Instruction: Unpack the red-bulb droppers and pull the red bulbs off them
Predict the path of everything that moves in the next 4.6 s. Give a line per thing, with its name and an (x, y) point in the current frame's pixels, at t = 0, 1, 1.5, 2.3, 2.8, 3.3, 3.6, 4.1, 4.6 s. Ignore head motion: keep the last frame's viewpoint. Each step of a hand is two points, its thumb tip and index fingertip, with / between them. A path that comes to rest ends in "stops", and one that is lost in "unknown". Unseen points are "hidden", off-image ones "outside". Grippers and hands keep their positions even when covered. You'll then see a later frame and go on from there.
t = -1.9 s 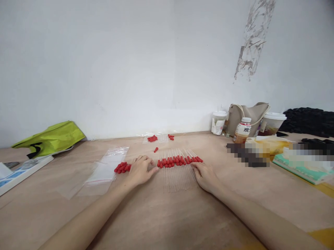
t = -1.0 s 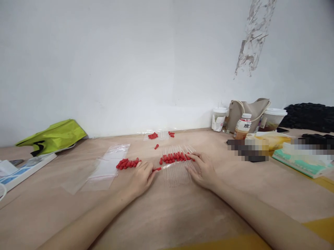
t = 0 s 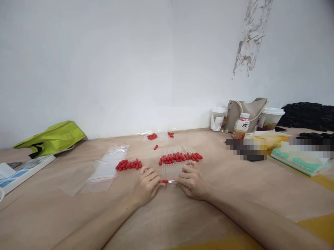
red dropper bulb: (165, 182) (121, 150) (127, 157) hidden hidden hidden hidden hidden hidden
clear dropper tube: (173, 181) (197, 165) (195, 168) hidden hidden hidden hidden hidden hidden
red dropper bulb: (161, 162) (161, 162) (161, 162) (161, 162) (161, 162) (161, 162) (161, 161) (159, 172) (167, 173)
clear dropper tube: hidden hidden hidden hidden hidden hidden hidden (172, 166) (176, 173)
left hand: (165, 182)/(163, 183) (124, 152)/(120, 148) (128, 158)/(127, 158) (133, 157)/(129, 159) (139, 151)/(136, 153) (165, 159)/(161, 159) (165, 157)/(161, 160) (156, 173)/(156, 173) (166, 176)/(167, 170)
right hand: (177, 181)/(176, 183) (197, 165)/(193, 166) (196, 165)/(193, 165) (193, 163)/(194, 167) (193, 161)/(194, 165) (194, 160)/(194, 167) (194, 160)/(194, 166) (187, 165)/(186, 155) (178, 173)/(177, 173)

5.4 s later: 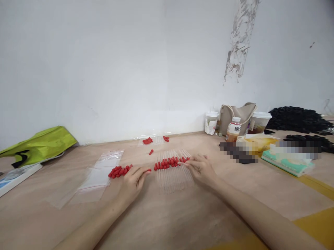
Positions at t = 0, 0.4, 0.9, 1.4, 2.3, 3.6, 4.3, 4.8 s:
red dropper bulb: (149, 170) (130, 153) (126, 157) hidden hidden hidden hidden hidden
clear dropper tube: (183, 164) (194, 167) (190, 169) hidden hidden hidden hidden hidden
red dropper bulb: (156, 167) (156, 167) (156, 167) (156, 167) (156, 167) (160, 190) (129, 155) (124, 155)
clear dropper tube: hidden hidden hidden hidden hidden (167, 189) (193, 165) (191, 169)
left hand: (148, 172)/(152, 172) (129, 154)/(131, 150) (128, 158)/(124, 157) (125, 162)/(123, 163) (159, 164)/(152, 170) (160, 191)/(160, 192) (129, 156)/(130, 153) (128, 156)/(126, 155)
right hand: (187, 165)/(186, 169) (198, 167)/(194, 168) (195, 170)/(191, 170) (193, 169)/(190, 172) (193, 165)/(191, 168) (171, 189)/(170, 191) (195, 165)/(194, 169) (194, 169)/(192, 167)

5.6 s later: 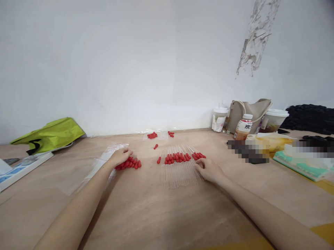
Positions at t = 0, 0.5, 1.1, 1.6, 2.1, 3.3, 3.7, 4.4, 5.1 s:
red dropper bulb: (159, 160) (160, 161) (153, 170) (164, 182) (167, 186) (130, 145) hidden hidden hidden
clear dropper tube: hidden hidden (165, 162) (174, 182) (173, 186) (194, 164) hidden hidden hidden
left hand: (131, 152)/(131, 156) (162, 157)/(157, 161) (151, 173)/(150, 176) (163, 186)/(165, 183) (165, 186)/(163, 189) (131, 146)/(130, 141) (136, 155)/(135, 154) (137, 149)/(136, 151) (169, 155)/(163, 159)
right hand: (197, 165)/(196, 164) (197, 158)/(197, 164) (187, 166)/(187, 155) (174, 183)/(172, 182) (176, 185)/(175, 187) (195, 165)/(192, 165) (194, 170)/(191, 167) (195, 162)/(194, 164) (199, 156)/(199, 163)

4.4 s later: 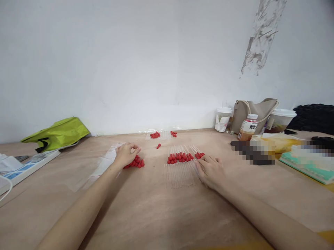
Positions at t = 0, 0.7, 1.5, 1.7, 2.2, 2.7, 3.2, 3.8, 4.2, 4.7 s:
red dropper bulb: (169, 160) (169, 160) (162, 179) (164, 181) (166, 187) (154, 184) (128, 147) (128, 152) hidden hidden
clear dropper tube: hidden hidden (174, 179) (175, 181) (174, 187) (183, 181) (192, 165) hidden hidden hidden
left hand: (141, 148)/(140, 150) (171, 154)/(166, 158) (159, 180)/(159, 179) (163, 184)/(163, 181) (164, 188)/(160, 192) (154, 186)/(157, 188) (125, 149)/(128, 144) (132, 152)/(129, 153) (131, 147)/(129, 154) (167, 156)/(164, 157)
right hand: (198, 162)/(197, 164) (203, 156)/(202, 163) (177, 182)/(174, 176) (176, 182)/(175, 181) (178, 186)/(179, 189) (187, 180)/(185, 182) (193, 164)/(190, 165) (185, 176)/(187, 172) (184, 178)/(188, 172) (197, 159)/(197, 163)

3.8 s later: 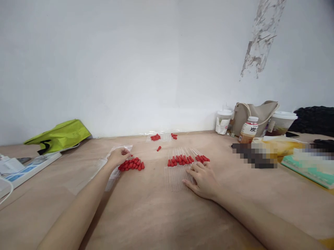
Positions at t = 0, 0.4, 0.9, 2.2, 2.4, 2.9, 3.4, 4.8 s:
red dropper bulb: (169, 163) (169, 163) (169, 163) (161, 180) (164, 184) (164, 187) (165, 190) (123, 153)
clear dropper tube: hidden hidden hidden (174, 175) (174, 183) (173, 186) (174, 189) hidden
left hand: (132, 154)/(130, 155) (132, 150)/(129, 156) (167, 158)/(165, 160) (158, 184)/(159, 184) (160, 186)/(163, 187) (166, 189)/(166, 186) (163, 189)/(164, 192) (131, 154)/(127, 158)
right hand: (185, 180)/(188, 175) (184, 182)/(188, 175) (197, 162)/(198, 166) (179, 185)/(176, 167) (178, 183)/(173, 178) (179, 186)/(176, 187) (181, 188)/(180, 190) (179, 185)/(183, 174)

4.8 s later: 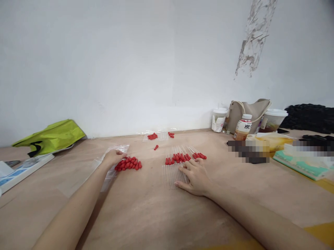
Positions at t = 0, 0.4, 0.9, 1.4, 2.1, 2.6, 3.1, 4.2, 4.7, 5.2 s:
red dropper bulb: (166, 161) (166, 161) hidden hidden (156, 175) (165, 180) (164, 185) (119, 155) (118, 156) hidden
clear dropper tube: hidden hidden hidden hidden (171, 175) (174, 179) (172, 184) (187, 168) hidden hidden
left hand: (128, 154)/(124, 158) (132, 147)/(129, 151) unknown
right hand: (177, 183)/(180, 172) (190, 162)/(190, 163) (192, 180)/(200, 168) (185, 193)/(192, 175) (178, 180)/(177, 164) (176, 180)/(174, 180) (177, 183)/(177, 185) (190, 170)/(188, 170) (183, 175)/(185, 170) (191, 164)/(190, 165)

